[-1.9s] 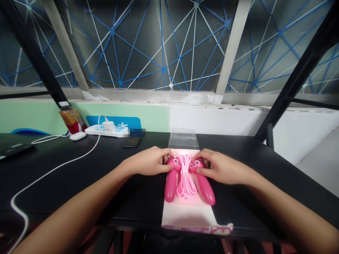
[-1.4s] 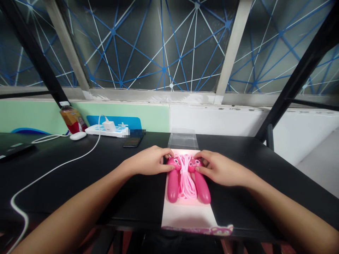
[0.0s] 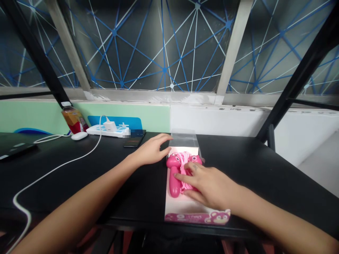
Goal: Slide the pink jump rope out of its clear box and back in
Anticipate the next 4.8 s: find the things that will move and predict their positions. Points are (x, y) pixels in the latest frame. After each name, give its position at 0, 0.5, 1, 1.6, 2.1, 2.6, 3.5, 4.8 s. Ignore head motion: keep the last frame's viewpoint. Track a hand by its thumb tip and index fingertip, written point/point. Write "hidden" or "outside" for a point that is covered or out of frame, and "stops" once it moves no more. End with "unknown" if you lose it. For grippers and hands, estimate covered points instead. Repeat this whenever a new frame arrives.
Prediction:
pink jump rope: (185, 173) (184, 170) (184, 167) (188, 163) (187, 154) (186, 154) (185, 151) (185, 151)
clear plastic box: (184, 140) (182, 140) (182, 143) (187, 147) (188, 152) (187, 156) stops
pink and white cardboard insert: (188, 192) (187, 188) (187, 183) (189, 186) (187, 170) (187, 166) (187, 161) (185, 161)
left hand: (170, 148)/(175, 140) (163, 153)/(174, 147) (170, 154)/(176, 153) (174, 158)/(181, 150) (174, 160)/(181, 155) (176, 173)/(182, 156) (171, 167)/(177, 157) (172, 164)/(176, 157)
right hand: (185, 193)/(175, 177) (185, 189)/(175, 173) (186, 183)/(177, 170) outside/(175, 215) (189, 215)/(178, 186) (198, 172)/(192, 153) (206, 171)/(196, 157) (196, 184)/(191, 171)

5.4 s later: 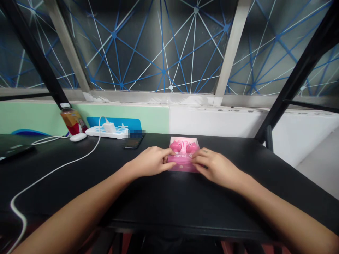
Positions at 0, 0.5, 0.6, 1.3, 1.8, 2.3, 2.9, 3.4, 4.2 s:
pink jump rope: (184, 148) (184, 148) (184, 148) (184, 148) (184, 148) (184, 148) (184, 148) (183, 149) (183, 156)
clear plastic box: (184, 155) (185, 155) (185, 155) (185, 155) (184, 154) (184, 154) (184, 155) (183, 153) (184, 144)
pink and white cardboard insert: (184, 160) (184, 160) (184, 160) (184, 160) (184, 160) (184, 160) (184, 160) (184, 162) (183, 177)
left hand: (174, 164)/(174, 157) (175, 164)/(176, 158) (175, 164)/(176, 159) (174, 165)/(177, 157) (171, 162)/(176, 156) (170, 162)/(176, 157) (169, 163)/(176, 158) (173, 159)/(177, 158) (173, 152)/(176, 148)
right hand: (195, 165)/(190, 165) (197, 167)/(193, 169) (197, 167)/(193, 169) (197, 166)/(191, 166) (196, 166)/(190, 162) (200, 167)/(190, 160) (198, 164)/(192, 157) (198, 169)/(190, 158) (197, 208)/(181, 213)

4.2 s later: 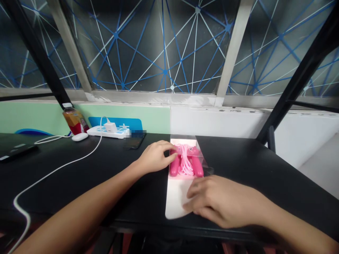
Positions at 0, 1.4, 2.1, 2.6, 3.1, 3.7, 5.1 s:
pink jump rope: (186, 160) (187, 182) (187, 182) (187, 182) (187, 182) (188, 182) (184, 169)
clear plastic box: (186, 147) (183, 144) (183, 144) (183, 144) (183, 144) (183, 144) (182, 141)
pink and white cardboard insert: (185, 181) (190, 204) (190, 204) (190, 204) (190, 204) (190, 204) (187, 187)
left hand: (175, 154)/(178, 151) (172, 172)/(174, 166) (171, 172)/(174, 165) (171, 172)/(173, 166) (173, 172)/(175, 166) (176, 171)/(176, 165) (169, 150)/(174, 140)
right hand: (200, 213)/(184, 218) (199, 171)/(198, 167) (199, 173)/(193, 166) (198, 173)/(193, 166) (197, 173)/(194, 165) (195, 173)/(194, 164) (187, 188)/(177, 178)

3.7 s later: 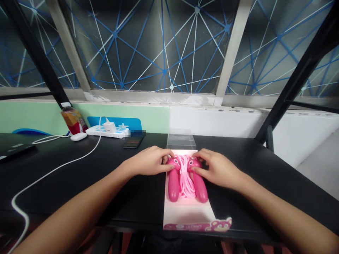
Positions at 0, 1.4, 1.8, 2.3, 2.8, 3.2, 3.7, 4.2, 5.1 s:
pink jump rope: (186, 178) (182, 165) (182, 163) (183, 158) (182, 158) (182, 158) (182, 149) stops
clear plastic box: (182, 140) (180, 138) (180, 139) (182, 144) (182, 144) (183, 143) (183, 147) (181, 149) (182, 150)
pink and white cardboard insert: (188, 199) (186, 183) (186, 180) (186, 173) (184, 176) (183, 179) (182, 166) (182, 161) (183, 158)
left hand: (174, 167)/(175, 162) (167, 147)/(173, 138) (167, 146)/(173, 143) (168, 154)/(177, 151) (167, 154)/(177, 151) (166, 154)/(177, 151) (167, 155)/(177, 154) (168, 156)/(175, 156) (171, 160)/(176, 156)
right hand: (193, 169)/(192, 160) (185, 183)/(175, 174) (184, 180)/(176, 170) (184, 172)/(176, 164) (178, 196)/(173, 182) (182, 236)/(171, 200) (181, 197)/(175, 177) (194, 168)/(185, 160) (194, 168)/(188, 156)

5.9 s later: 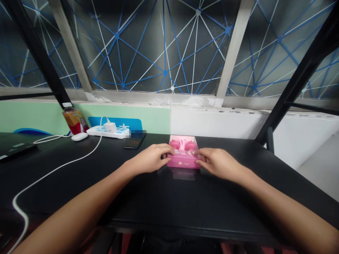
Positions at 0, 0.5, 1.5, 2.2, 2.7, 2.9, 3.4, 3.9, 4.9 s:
right hand: (199, 161)/(195, 156) (202, 164)/(194, 157) (199, 165)/(192, 167) (195, 178)/(192, 167) (195, 178)/(191, 167) (195, 177)/(194, 169) (196, 172)/(195, 169) (196, 161)/(189, 159) (196, 164)/(188, 162)

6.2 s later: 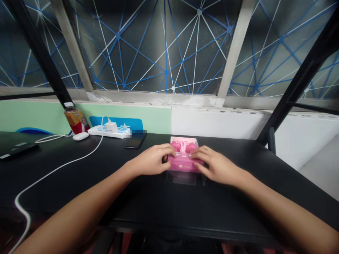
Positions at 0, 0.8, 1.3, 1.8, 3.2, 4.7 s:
pink jump rope: (184, 148) (184, 150) (185, 151) (183, 170) (184, 182) (188, 169)
clear plastic box: (184, 154) (185, 153) (186, 149) (183, 142) (183, 143) (186, 140)
pink and white cardboard insert: (184, 160) (185, 161) (184, 167) (181, 198) (187, 205) (190, 189)
left hand: (168, 162)/(177, 160) (175, 159)/(178, 160) (175, 158)/(176, 155) (174, 146)/(174, 143) (174, 173)/(170, 165) (175, 146)/(175, 144)
right hand: (196, 164)/(190, 160) (198, 170)/(189, 157) (190, 193)/(181, 188) (203, 249)/outside (195, 173)/(192, 165) (189, 187)/(179, 177)

